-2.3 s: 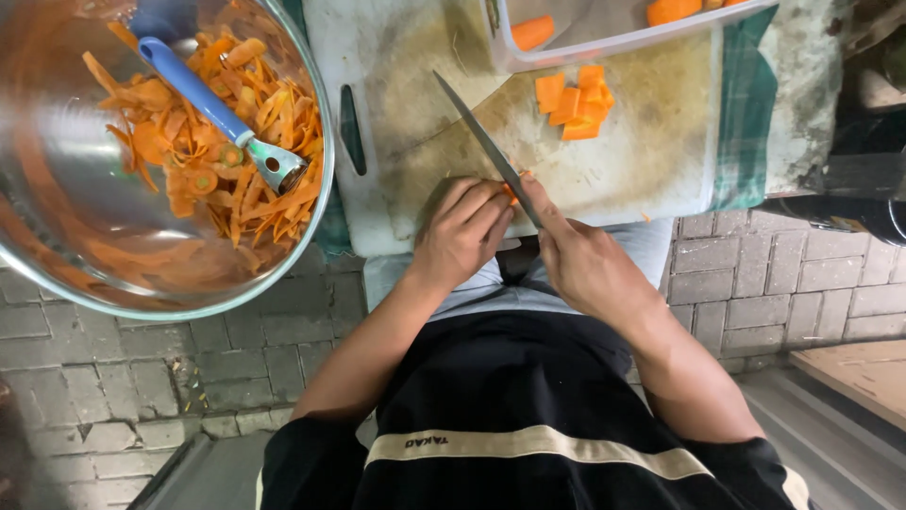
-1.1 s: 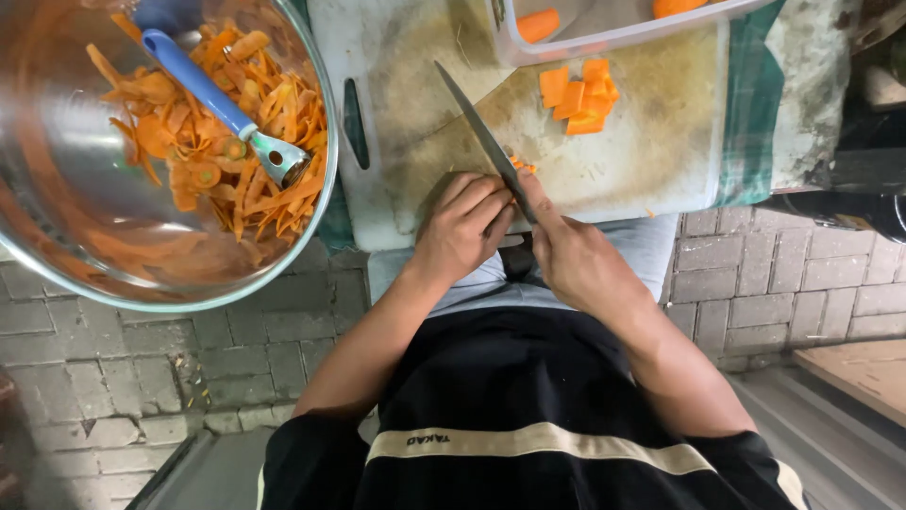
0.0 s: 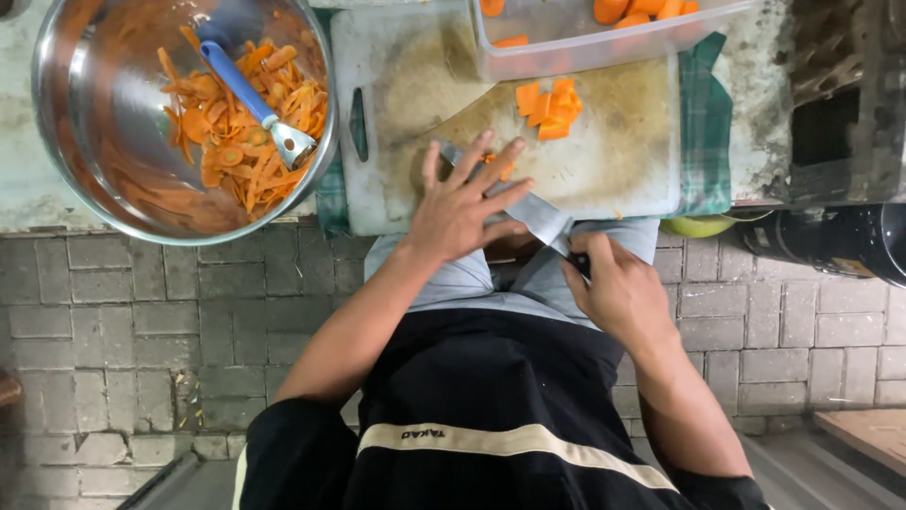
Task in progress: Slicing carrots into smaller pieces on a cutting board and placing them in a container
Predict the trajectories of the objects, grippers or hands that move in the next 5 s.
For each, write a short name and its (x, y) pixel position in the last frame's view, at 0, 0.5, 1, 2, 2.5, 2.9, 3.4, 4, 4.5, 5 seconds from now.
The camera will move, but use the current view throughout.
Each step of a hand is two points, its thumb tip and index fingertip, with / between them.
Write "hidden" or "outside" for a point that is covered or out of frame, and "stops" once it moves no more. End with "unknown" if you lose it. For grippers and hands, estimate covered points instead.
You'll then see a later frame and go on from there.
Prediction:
kitchen knife with black handle: (535, 215) (595, 273) (523, 232) (515, 182) (654, 270) (654, 263) (603, 236) (551, 241) (525, 244) (518, 246)
bunch of diced carrot: (497, 166) (494, 173) hidden hidden outside outside outside hidden hidden hidden
carrot slab cut into dice: (539, 109) (539, 109) (539, 109) (539, 109) (539, 109) (539, 109) (546, 116) (488, 192) (495, 185) (495, 179)
left hand: (531, 229)/(536, 179) (489, 168)/(472, 123) (534, 163)/(520, 128) (488, 51)/outside outside (682, 4)/(623, 31) (540, 141)/(561, 99) (497, 222)/(502, 218) (495, 202)/(500, 188) (494, 201)/(496, 185)
right hand: (567, 272)/(580, 247) (628, 317)/(613, 292) (532, 261)/(526, 247) (518, 232)/(520, 203) (649, 322)/(653, 312) (644, 323)/(652, 307) (601, 300)/(605, 272) (558, 293)/(567, 245) (543, 300)/(531, 255) (538, 313)/(526, 257)

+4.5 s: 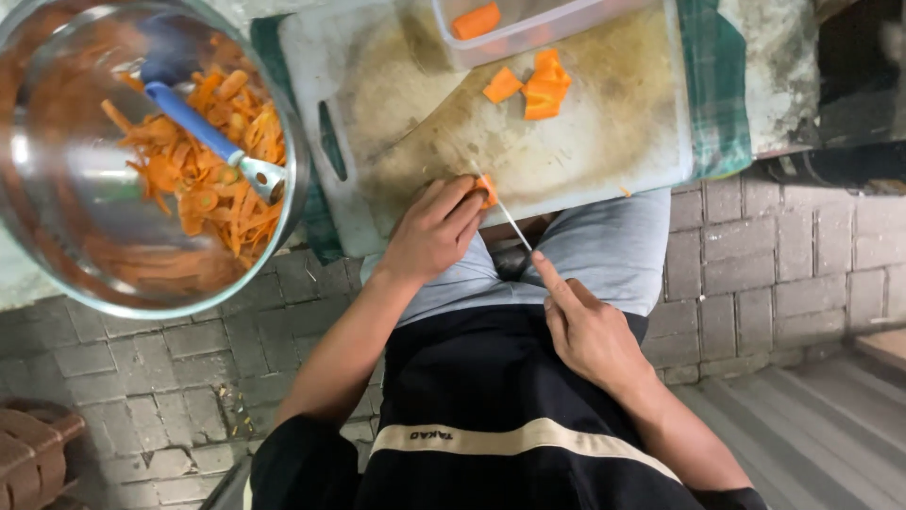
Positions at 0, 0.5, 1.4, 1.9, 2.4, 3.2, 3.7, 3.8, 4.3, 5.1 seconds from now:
kitchen knife with black handle: (527, 245) (520, 245) (518, 244) (510, 228) (515, 244) (515, 242) (516, 236) (520, 232) (562, 225) (550, 242)
left hand: (488, 208)/(490, 192) (486, 208)/(486, 190) (486, 206)/(483, 193) (482, 211)/(480, 197) (483, 205)/(479, 194) (480, 207)/(471, 200) (480, 206)/(474, 198) (475, 205)/(472, 198) (489, 185)/(499, 163) (482, 208)/(459, 176)
right hand: (553, 301)/(534, 257) (550, 313)/(530, 256) (550, 304)/(525, 253) (547, 295)/(526, 241) (551, 305)/(524, 252) (555, 303)/(529, 252) (548, 278)/(521, 224) (549, 275)/(524, 214) (591, 284)/(575, 234) (584, 309)/(560, 254)

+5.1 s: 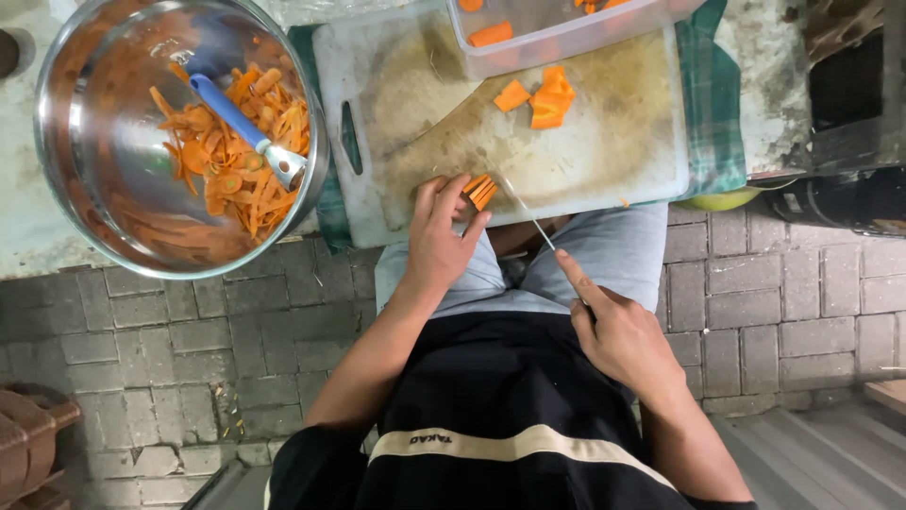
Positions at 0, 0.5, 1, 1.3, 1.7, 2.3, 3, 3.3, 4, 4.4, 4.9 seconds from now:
kitchen knife with black handle: (549, 244) (540, 245) (532, 229) (522, 220) (502, 198) (481, 175) (473, 173) (473, 165) (469, 170) stops
carrot slab cut into dice: (480, 191) (483, 186) (482, 182) (479, 186) (486, 193) (483, 194) (475, 186) (471, 188) (467, 174) (467, 187) (474, 161)
left hand: (487, 209)/(467, 177) (489, 200)/(489, 189) (487, 200)/(489, 193) (486, 201)/(489, 196) (492, 203)/(494, 201) (487, 207)/(488, 203) (482, 200)/(482, 199) (475, 198)/(473, 195) (472, 197)/(475, 193) (477, 204)/(474, 198) (475, 194)/(474, 189)
right hand: (579, 309)/(558, 256) (574, 301)/(549, 250) (573, 282)/(547, 235) (551, 254)/(529, 206) (527, 230)/(504, 184) (510, 211)/(482, 159) (510, 225)/(486, 172) (504, 207)/(475, 151) (493, 218)/(471, 163) (502, 213)/(474, 159) (500, 229)/(477, 173)

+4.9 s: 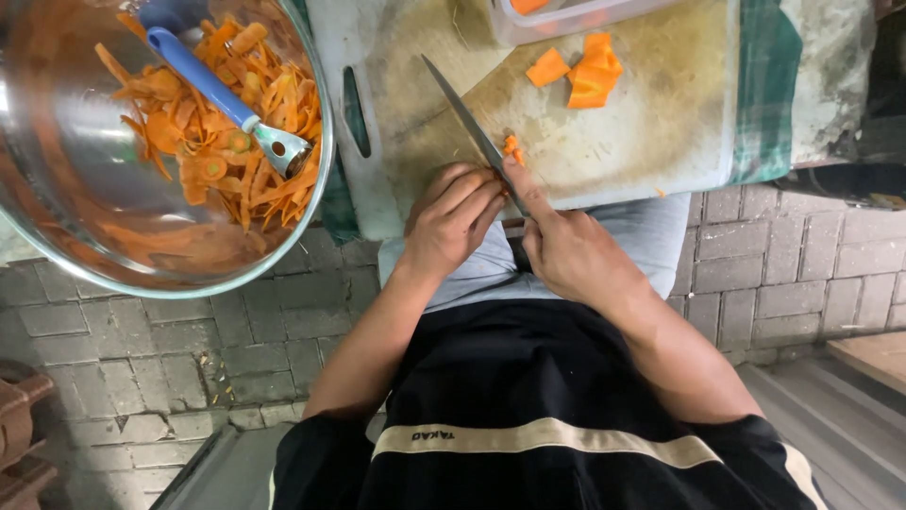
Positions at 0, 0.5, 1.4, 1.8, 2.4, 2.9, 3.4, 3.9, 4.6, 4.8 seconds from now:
kitchen knife with black handle: (500, 166) (519, 151) (607, 241) (614, 266) (521, 228) (562, 232) (696, 267) (661, 234) (688, 260) (685, 251)
carrot slab cut into dice: (511, 153) (508, 174) (517, 166) (517, 171) (513, 95) outside hidden hidden hidden hidden
carrot slab cut into sticks: (587, 93) (587, 93) (587, 93) (587, 93) (587, 93) (587, 93) (587, 93) (587, 93) (563, 121) (558, 128)
left hand: (510, 192)/(509, 185) (507, 183)/(506, 180) (538, 222)/(534, 154) (499, 160)/(478, 106) (541, 130)/(499, 79) outside outside (526, 127)/(521, 125) (646, 51)/(650, 53) (599, 109)/(609, 90)
right hand: (535, 229)/(509, 163) (544, 210)/(533, 130) (638, 290)/(653, 274) (649, 306)/(635, 270) (533, 265)/(530, 227) (569, 289)/(575, 243) (684, 331)/(702, 293) (654, 300)/(672, 258) (669, 322)/(695, 286) (664, 316)/(692, 279)

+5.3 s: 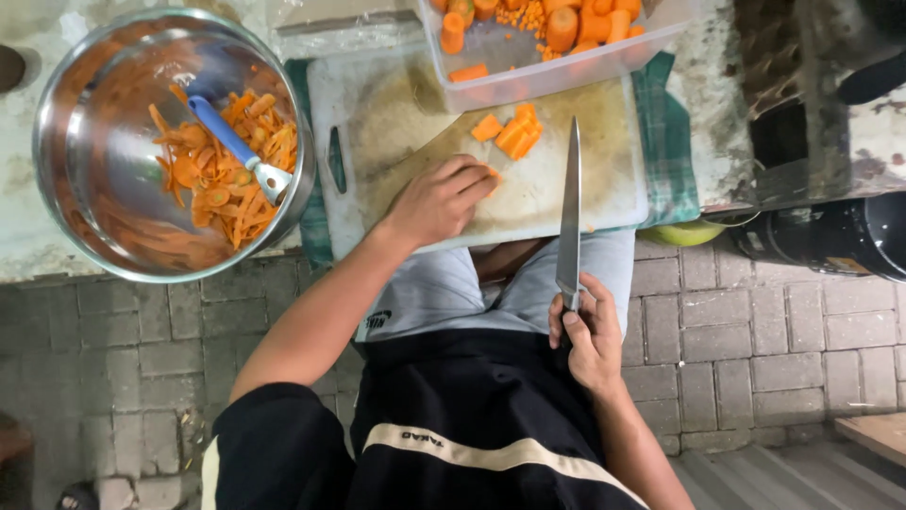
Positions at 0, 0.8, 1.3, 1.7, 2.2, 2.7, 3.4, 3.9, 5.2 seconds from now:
kitchen knife with black handle: (569, 252) (510, 250) (513, 245) (508, 234) (513, 250) (512, 242) (502, 246) (508, 255) (506, 253)
carrot slab cut into sticks: (491, 176) (469, 201) (467, 194) stops
left hand: (478, 193)/(496, 181) (473, 222)/(467, 208) (466, 208)/(468, 196) (466, 213)/(463, 201) (467, 212)/(464, 200) (466, 215)/(457, 204) (462, 214)/(458, 207) (457, 218)/(453, 211) (452, 216)/(449, 210)
right hand: (571, 314)/(580, 275) (546, 296)/(516, 259) (552, 293)/(522, 251) (542, 279)/(519, 238) (550, 298)/(522, 253) (544, 288)/(522, 246) (539, 289)/(510, 247) (546, 299)/(518, 257) (546, 295)/(519, 255)

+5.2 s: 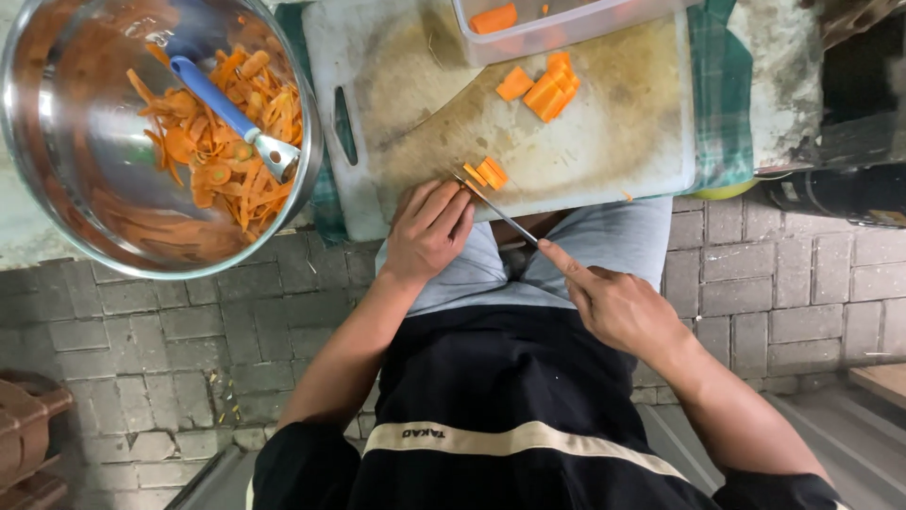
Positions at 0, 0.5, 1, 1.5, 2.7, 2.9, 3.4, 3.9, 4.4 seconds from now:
kitchen knife with black handle: (531, 238) (577, 245) (584, 244) (560, 237) (534, 233) (531, 235) (525, 232) stops
left hand: (472, 200)/(469, 193) (475, 187)/(469, 150) (492, 180)/(504, 148) (501, 198)/(479, 162) (496, 209)/(482, 163) (490, 194)/(491, 179) (488, 197)/(485, 187) (485, 195)/(481, 189) (483, 199)/(478, 192)
right hand: (573, 283)/(545, 240) (580, 283)/(556, 232) (602, 293)/(596, 238) (579, 296)/(569, 242) (547, 300)/(543, 238) (550, 303)/(541, 241) (541, 300)/(536, 239) (537, 292)/(529, 230) (534, 286)/(525, 231)

